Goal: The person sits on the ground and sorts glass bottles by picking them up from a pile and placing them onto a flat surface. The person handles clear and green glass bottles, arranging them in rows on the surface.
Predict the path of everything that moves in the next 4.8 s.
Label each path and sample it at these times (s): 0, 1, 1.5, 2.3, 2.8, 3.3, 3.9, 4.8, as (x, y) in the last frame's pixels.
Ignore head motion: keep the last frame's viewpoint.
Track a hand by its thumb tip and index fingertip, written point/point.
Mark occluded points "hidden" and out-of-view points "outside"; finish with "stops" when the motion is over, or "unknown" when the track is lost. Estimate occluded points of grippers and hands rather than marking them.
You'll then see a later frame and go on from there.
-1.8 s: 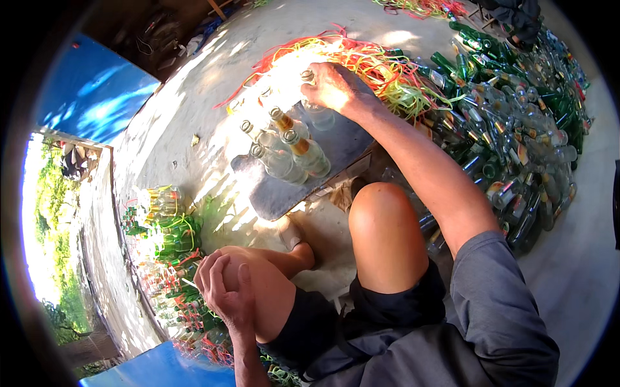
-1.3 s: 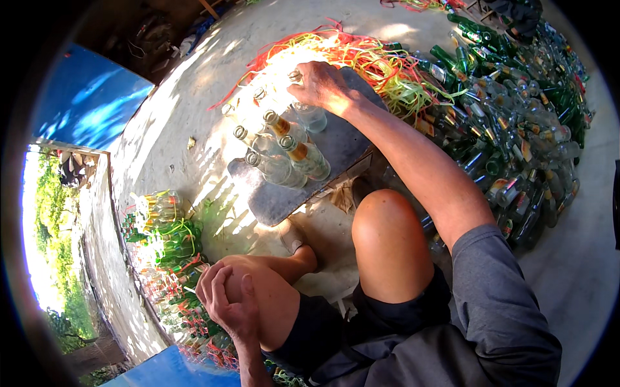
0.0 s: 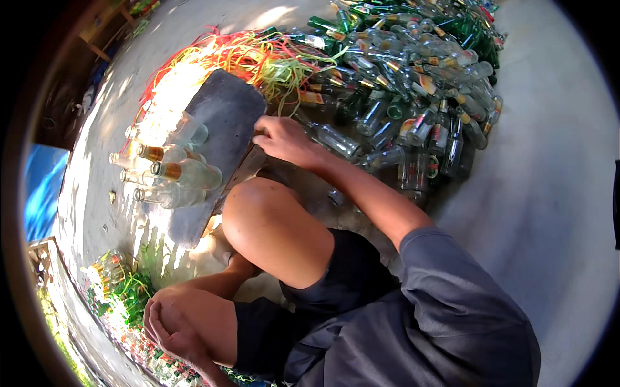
clear bottle with gold neck label: (473, 133) (473, 133) (479, 134) (493, 142) (496, 129) (387, 90) (201, 132) (188, 143)
left hand: (170, 311)/(155, 301) (168, 307)/(147, 298) (168, 304)/(147, 295) (171, 304)/(149, 292) (172, 307)/(148, 296) (181, 308)/(156, 297) stops
right hand: (256, 138)/(259, 128) (459, 118)/(466, 110) (463, 119)/(470, 115) (501, 127)/(508, 131) (513, 104)/(520, 111) (407, 55)/(409, 57) (194, 116)/(208, 104) (171, 129)/(179, 114)

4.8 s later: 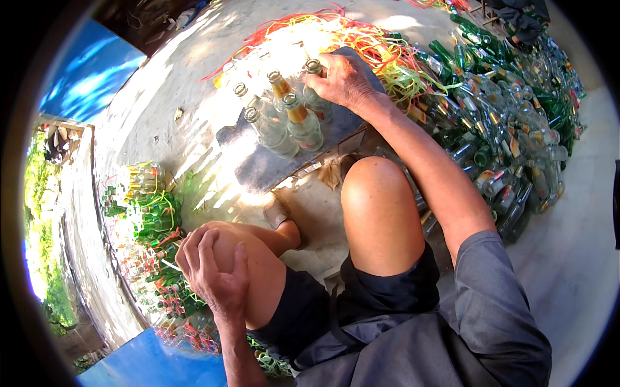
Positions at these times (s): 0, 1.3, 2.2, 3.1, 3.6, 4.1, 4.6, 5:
left hand: (237, 248)/(216, 233) (228, 240)/(206, 224) (220, 238)/(199, 220) (218, 237)/(195, 218) (214, 235)/(193, 216) (216, 235)/(195, 217) stops
right hand: (305, 75)/(316, 66) (425, 201)/(425, 201) (510, 216)/(521, 217) (507, 211)/(519, 211) (506, 211)/(517, 213) (503, 210)/(518, 211) (505, 211)/(517, 213) (506, 216)/(518, 220)

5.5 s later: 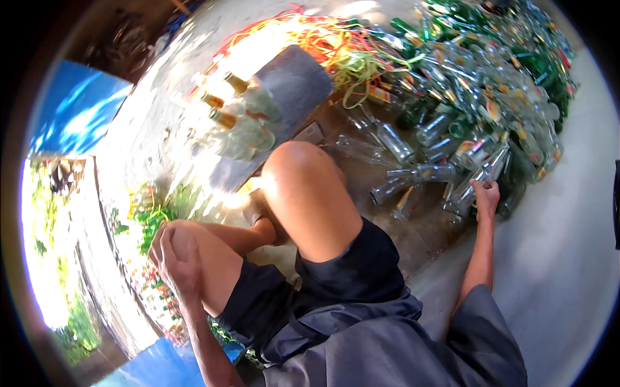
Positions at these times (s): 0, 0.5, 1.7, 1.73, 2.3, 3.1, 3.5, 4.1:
clear glass bottle: (489, 174) (341, 107) (270, 111) stops
left hand: (188, 240)/(170, 227) (192, 246)/(172, 234) (188, 250)/(172, 239) (188, 249)/(172, 239) (190, 248)/(173, 238) (193, 248)/(175, 236) (224, 207)/(227, 198) (263, 167)/(271, 168)
right hand: (473, 181)/(484, 178) (339, 126)/(351, 97) (278, 130)/(282, 102) (279, 130)/(283, 103) (290, 137)/(292, 115) (289, 138)/(291, 117) (291, 135)/(294, 116) (290, 136)/(295, 119)

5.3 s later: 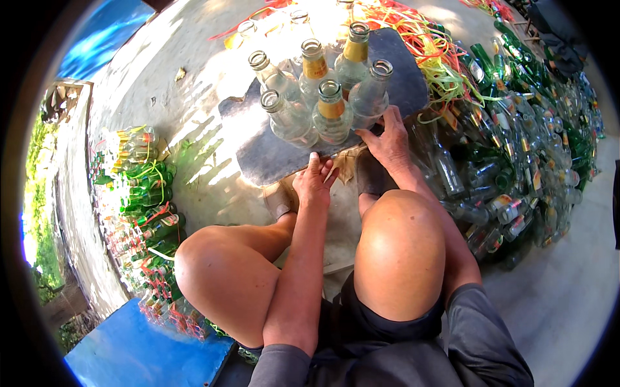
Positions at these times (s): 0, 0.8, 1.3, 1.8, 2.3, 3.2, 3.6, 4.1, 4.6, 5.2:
clear glass bottle: (468, 212) (468, 212) (468, 212) (468, 212) (468, 212) (484, 219) (477, 226) (468, 184) (440, 199) (459, 186)
left hand: (314, 153)/(320, 159) (324, 168)/(325, 169) (302, 247)/(301, 236) (280, 362)/(284, 359) (280, 348)/(281, 345) (280, 337)/(282, 334) (282, 336)/(283, 335) stops
right hand: (360, 131)/(375, 111) (409, 197)/(414, 189) (416, 236)/(421, 229) (429, 206)/(429, 196) (431, 204)/(430, 198) (479, 218)/(485, 211) (496, 219)/(503, 214) (487, 180)/(494, 174) (454, 193)/(462, 186) (478, 180)/(486, 175)

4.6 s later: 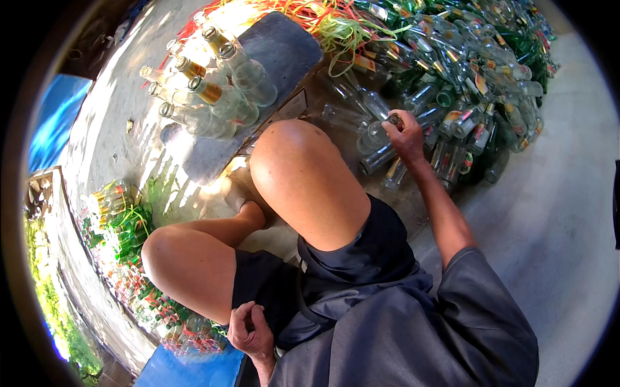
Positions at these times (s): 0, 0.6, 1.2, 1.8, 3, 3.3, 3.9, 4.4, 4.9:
clear glass bottle: (377, 135) (387, 115) (387, 73) (381, 75) (387, 74) stops
clear glass bottle: (376, 104) (376, 104) (376, 104) (376, 104) (376, 104) (369, 98) (380, 110) (391, 129) (409, 113)
right hand: (385, 123)/(391, 114) (400, 100)/(407, 92) (397, 58)/(404, 53) (390, 62)/(397, 56) (379, 119)/(388, 104) (378, 120)/(387, 104) (389, 130)/(399, 116) (394, 149)/(400, 135) (403, 126)/(410, 116)

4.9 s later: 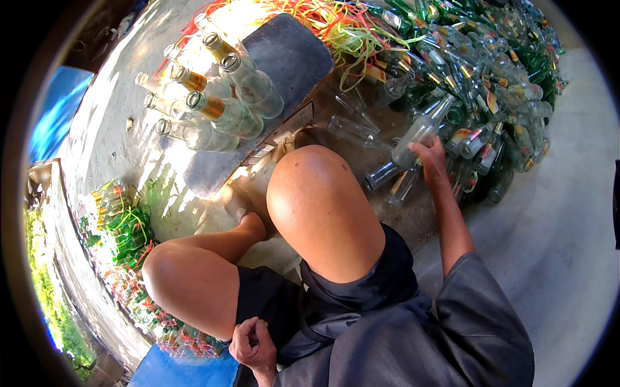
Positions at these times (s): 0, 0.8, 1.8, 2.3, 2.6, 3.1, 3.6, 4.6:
clear glass bottle: (420, 135) (410, 116) (404, 113) (404, 114) (404, 114) (404, 114) (404, 114) hidden
clear glass bottle: (355, 108) (355, 108) (355, 108) (355, 108) (355, 108) (351, 106) (359, 103) (373, 113)
right hand: (412, 144)/(419, 133) (395, 124)/(415, 118) (389, 119)/(409, 117) (384, 131)/(388, 133) (375, 128)/(380, 131) (374, 129)/(378, 130) (384, 126)/(387, 128) (396, 107)/(406, 103)

